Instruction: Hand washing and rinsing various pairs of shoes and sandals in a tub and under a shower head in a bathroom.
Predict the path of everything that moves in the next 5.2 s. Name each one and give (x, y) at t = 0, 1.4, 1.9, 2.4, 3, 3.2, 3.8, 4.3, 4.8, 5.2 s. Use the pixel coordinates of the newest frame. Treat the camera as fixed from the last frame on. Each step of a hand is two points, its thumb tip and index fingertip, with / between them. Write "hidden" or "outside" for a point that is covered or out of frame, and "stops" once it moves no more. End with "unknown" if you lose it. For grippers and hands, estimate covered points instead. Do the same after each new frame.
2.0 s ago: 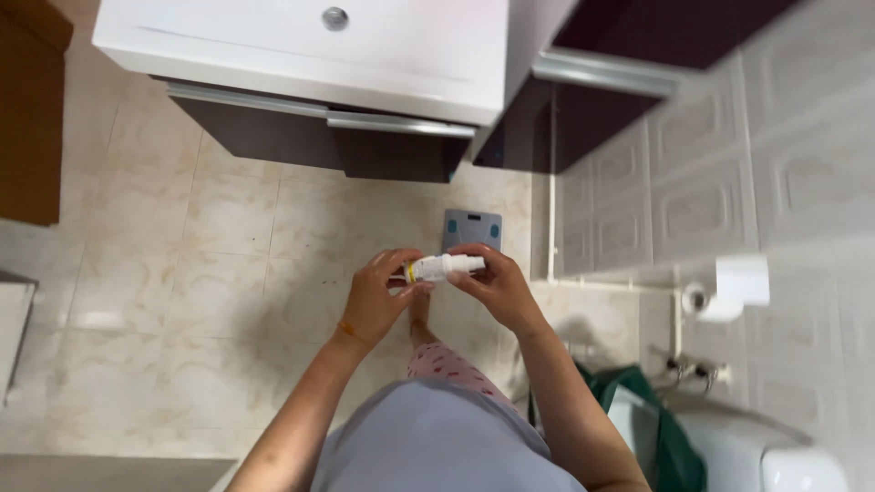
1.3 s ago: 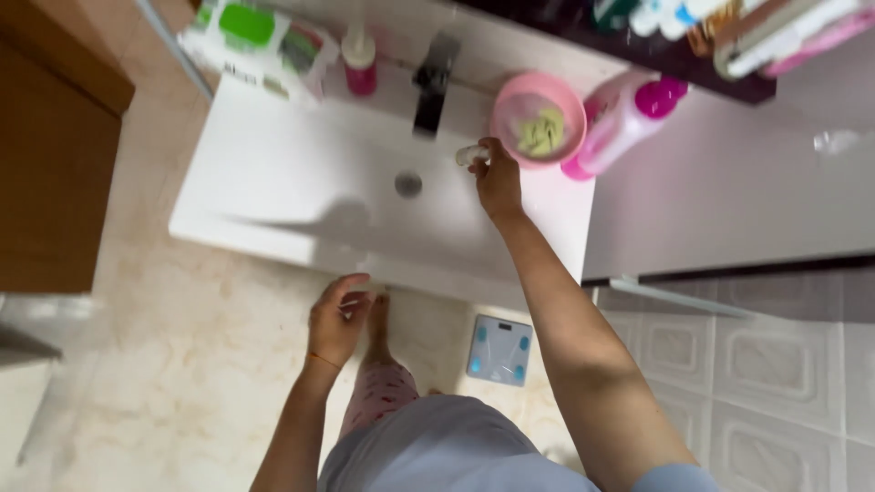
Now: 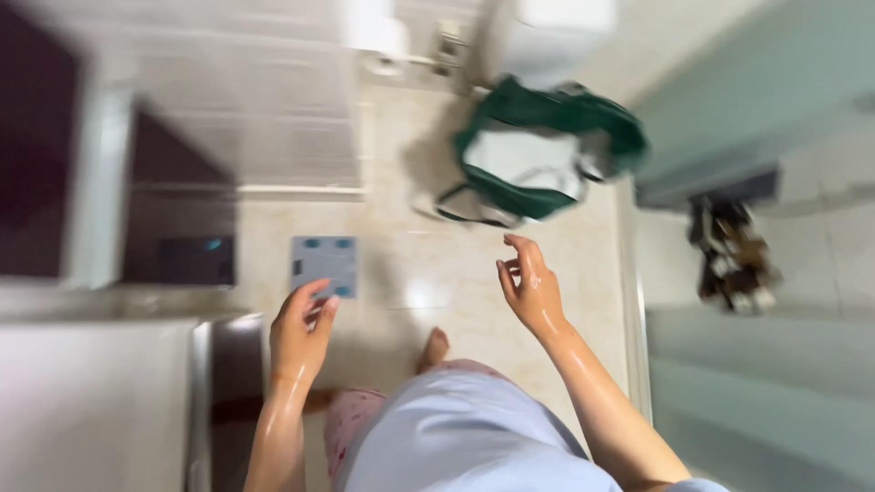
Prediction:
black handheld shower head: hidden hidden hidden (689, 200) (689, 200) (689, 200) (689, 204) (763, 170) outside outside
left hand: (334, 298)/(325, 280) (869, 160)/(874, 154) outside outside (826, 138)/(825, 133) (803, 158)/(802, 154) (794, 173)/(789, 169) (808, 173)/(801, 173) outside outside
right hand: (499, 264)/(506, 236) outside outside outside (770, 198)/(769, 203) (735, 203)/(737, 204) (697, 218)/(702, 212) (765, 191)/(770, 192) outside outside

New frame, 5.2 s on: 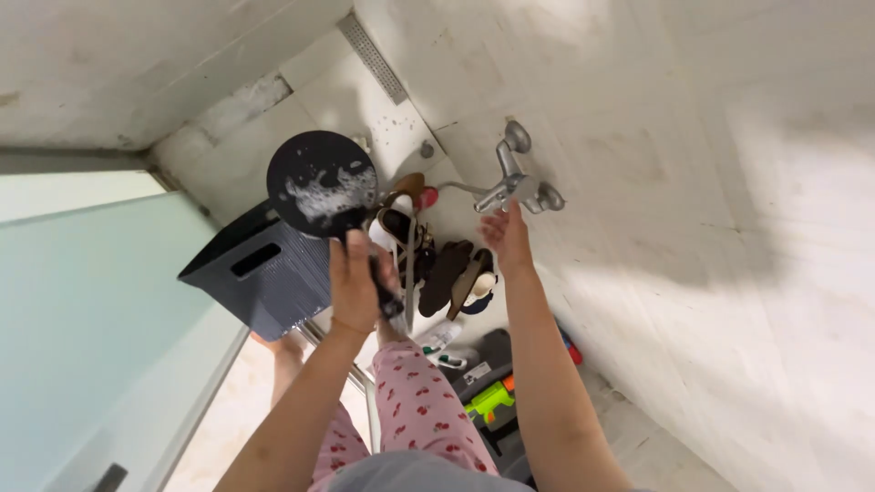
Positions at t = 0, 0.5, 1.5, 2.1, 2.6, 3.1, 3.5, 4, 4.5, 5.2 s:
black handheld shower head: (324, 187) (352, 233) (429, 268) (417, 237) (373, 201) (201, 315) (257, 335) (297, 265) (314, 294) (318, 303)
left hand: (350, 233)/(367, 242) (352, 280)/(379, 305) (425, 298)/(421, 327) (359, 161)/(416, 127) (322, 249)/(369, 224) (242, 358)/(220, 355) (258, 384)/(243, 379) (311, 332)/(289, 305) (336, 326)/(316, 317) (325, 359)/(305, 343)
right hand: (514, 201)/(495, 212) (530, 193)/(513, 192) (427, 179)/(410, 193) (465, 299)/(455, 322) (415, 276)/(401, 296) (279, 333)/(269, 332) (269, 275)/(239, 279) (231, 402)/(201, 349) (259, 315)/(255, 258) (353, 227)/(308, 209)

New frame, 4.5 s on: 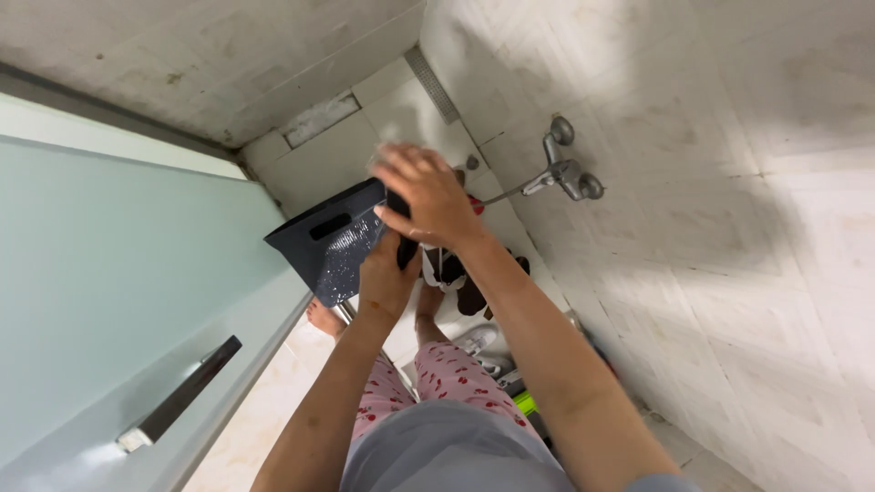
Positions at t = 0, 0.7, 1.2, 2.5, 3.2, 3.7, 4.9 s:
black handheld shower head: (406, 216) (414, 215) (292, 262) (360, 215) (404, 141) (467, 196) (439, 250)
dark gray plastic tub: (332, 242) (332, 242) (341, 224) (416, 178) (451, 170) (435, 151) (432, 183)
left hand: (418, 249)/(403, 241) (412, 266)/(395, 254) (316, 295)/(301, 282) (360, 271)/(335, 249) (405, 211)/(373, 188) (451, 254)/(420, 239) (398, 292)/(384, 272)
right hand: (373, 212)/(371, 175) (444, 159)/(410, 146) (337, 236)/(336, 221) (398, 233)/(406, 221) (421, 298)/(419, 291) (436, 290)/(429, 277) (455, 295)/(445, 284)

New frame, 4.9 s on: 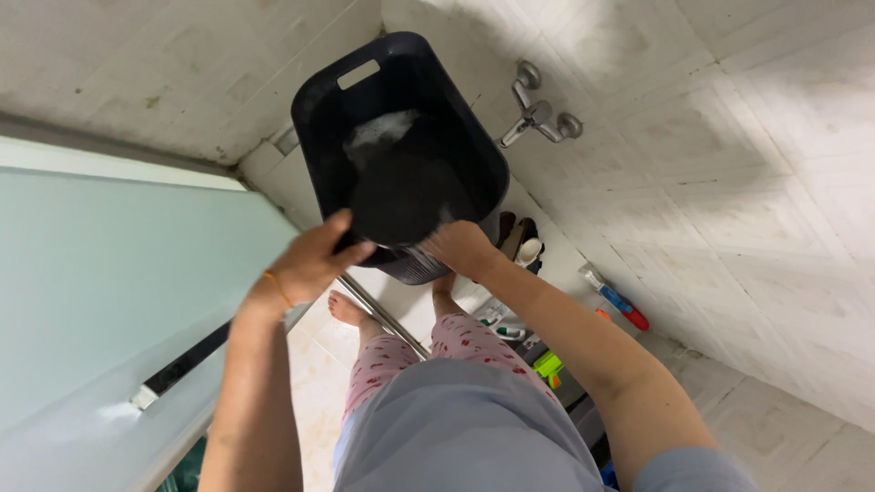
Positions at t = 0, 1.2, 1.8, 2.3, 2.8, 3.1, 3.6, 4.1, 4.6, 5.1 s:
black handheld shower head: (403, 202) (336, 135) (307, 125) (366, 163) (367, 171) (303, 168) (375, 193) (381, 197) (356, 231) (320, 223)
dark gray plastic tub: (399, 148) (413, 169) (390, 205) (375, 160) (362, 102) (362, 127) (418, 141) (437, 199) (440, 295) (499, 307)
left hand: (370, 248)/(357, 233) (338, 188)/(309, 184) (319, 186)/(289, 177) (359, 216)/(335, 198) (362, 227)/(331, 200) (320, 218)/(284, 193) (362, 245)/(341, 225) (375, 251)/(351, 215) (355, 284)/(347, 247) (336, 277)/(310, 234)
right hand: (443, 252)/(430, 244) (455, 255)/(450, 250) (415, 174)/(437, 192) (435, 130)/(432, 176) (471, 85)/(439, 128) (433, 98)/(421, 147) (409, 186)/(408, 183) (391, 275)/(400, 270) (459, 321)/(465, 318) (559, 403)/(549, 382)

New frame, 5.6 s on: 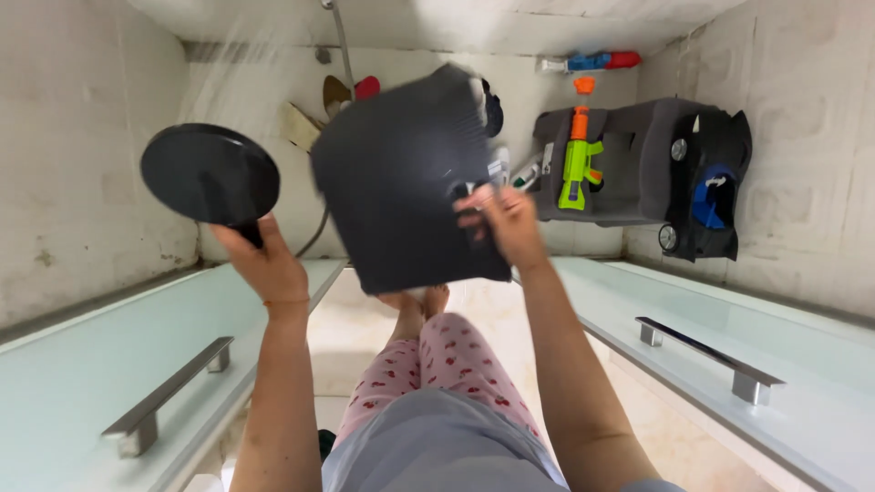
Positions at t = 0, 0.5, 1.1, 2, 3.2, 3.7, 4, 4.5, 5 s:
black handheld shower head: (211, 175) (284, 178) (388, 200) (308, 159) (411, 186) (403, 197) (371, 188) (355, 199) (359, 191)
dark gray plastic tub: (410, 184) (464, 270) (448, 264) (432, 206) (476, 367) (494, 335) (508, 338) (534, 333) (534, 333)
left hand: (262, 210)/(216, 194) (318, 209)/(290, 191) (391, 232)/(379, 215) (333, 194)/(307, 175) (413, 222)/(400, 197) (406, 227)/(395, 204) (383, 214)/(369, 198) (370, 223)/(358, 210) (376, 211)/(365, 202)
right hand: (481, 190)/(469, 201) (444, 324)/(446, 311) (443, 346)/(438, 345) (543, 221)/(513, 243) (457, 360)/(462, 368) (470, 324)/(481, 328) (478, 315)/(495, 314) (429, 229)/(438, 221) (415, 182)/(408, 161)

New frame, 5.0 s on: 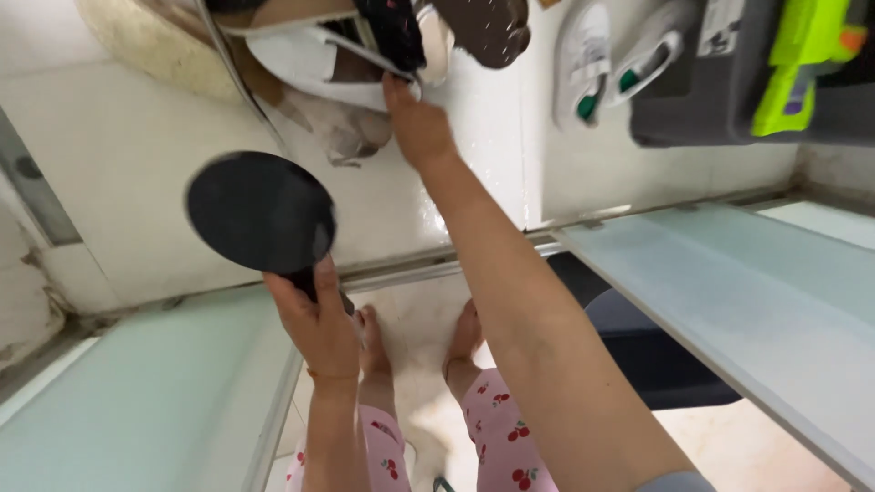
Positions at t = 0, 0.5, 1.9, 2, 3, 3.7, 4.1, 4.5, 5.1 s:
black handheld shower head: (261, 212) (288, 210) hidden hidden hidden hidden hidden hidden hidden
white sneaker with brown insole: (335, 68) (356, 159) hidden hidden hidden hidden hidden hidden (445, 282)
right hand: (408, 119)/(386, 72) (383, 216)/(376, 209) unknown

